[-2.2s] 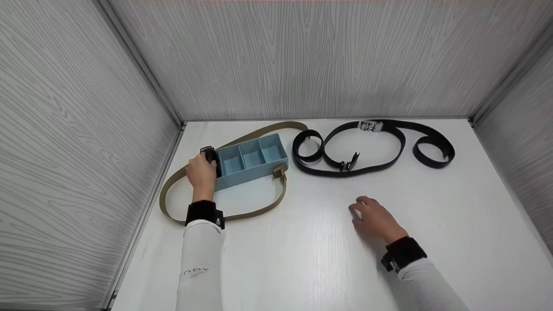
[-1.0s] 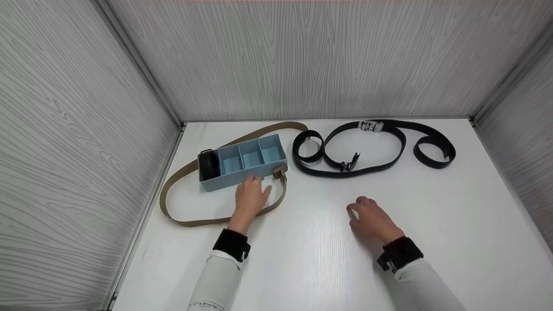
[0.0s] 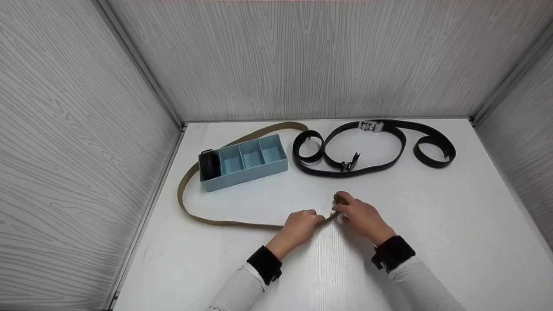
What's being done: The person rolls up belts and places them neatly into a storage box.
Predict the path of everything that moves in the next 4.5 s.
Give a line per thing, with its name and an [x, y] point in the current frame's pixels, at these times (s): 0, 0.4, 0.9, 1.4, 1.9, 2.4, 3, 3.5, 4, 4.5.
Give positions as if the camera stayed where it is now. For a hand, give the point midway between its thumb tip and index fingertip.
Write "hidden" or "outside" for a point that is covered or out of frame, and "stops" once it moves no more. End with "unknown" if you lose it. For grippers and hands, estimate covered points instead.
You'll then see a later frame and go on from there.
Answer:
tan canvas belt: [181, 199] [185, 206] [188, 208] [243, 209] [293, 218] [302, 232] [312, 230] [334, 226] [355, 227] [347, 216]
left hand: [315, 217] [308, 219] [309, 219] [289, 214] [285, 216] [295, 227] [300, 225] [320, 221] [276, 217] [216, 216]
right hand: [333, 209] [350, 200] [333, 219] [381, 213] [405, 197] [377, 205] [383, 203] [347, 219] [388, 225] [395, 213]

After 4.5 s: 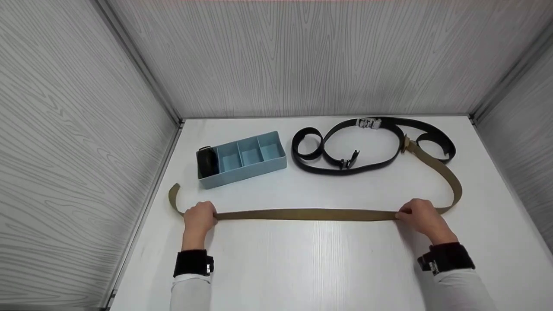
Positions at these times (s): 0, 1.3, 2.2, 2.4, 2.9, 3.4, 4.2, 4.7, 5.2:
tan canvas belt: [346, 214] [355, 190] [379, 232] [378, 232] [378, 228] [365, 206] [354, 209] [353, 205] [369, 200]
left hand: [214, 213] [262, 219] [229, 194] [211, 195] [227, 204] [278, 187] [309, 194] [302, 200] [290, 210]
right hand: [394, 211] [372, 199] [397, 212] [396, 211] [391, 210] [370, 196] [355, 199] [358, 198] [379, 195]

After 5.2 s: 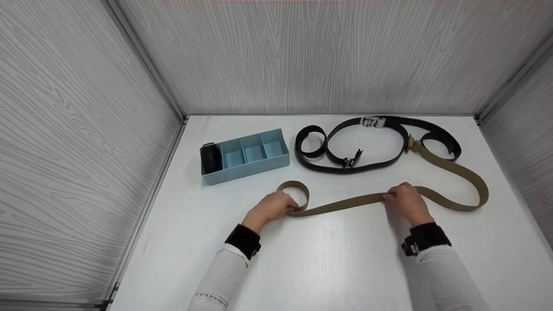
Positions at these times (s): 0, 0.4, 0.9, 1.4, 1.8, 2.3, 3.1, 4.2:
tan canvas belt: [372, 199] [371, 197] [373, 196] [373, 196] [378, 197] [377, 186] [384, 179] [385, 175]
right hand: [381, 194] [381, 190] [382, 189] [381, 190] [341, 199] [333, 206] [349, 200] [346, 190]

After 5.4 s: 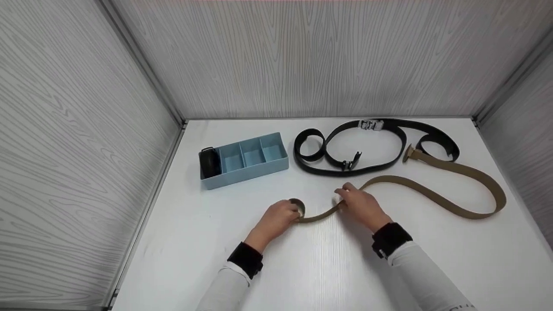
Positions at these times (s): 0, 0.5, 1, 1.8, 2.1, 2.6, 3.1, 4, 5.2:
tan canvas belt: [385, 179] [382, 178] [380, 177] [380, 184] [380, 185] [380, 186] [379, 185] [381, 189] [381, 198]
right hand: [334, 195] [306, 210] [305, 213] [309, 213] [308, 214] [311, 217] [310, 217] [312, 217] [315, 211]

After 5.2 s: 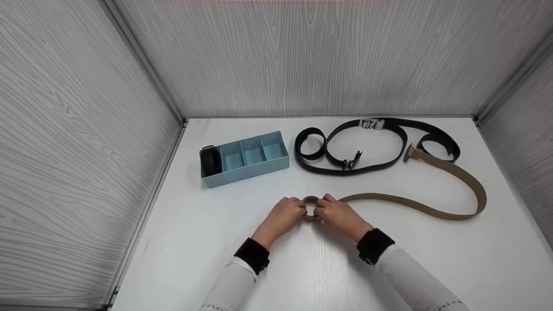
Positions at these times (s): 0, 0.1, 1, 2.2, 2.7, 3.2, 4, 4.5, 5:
tan canvas belt: [382, 197] [382, 200] [382, 205] [380, 204] [376, 202] [373, 201] [366, 199] [363, 205] [364, 207]

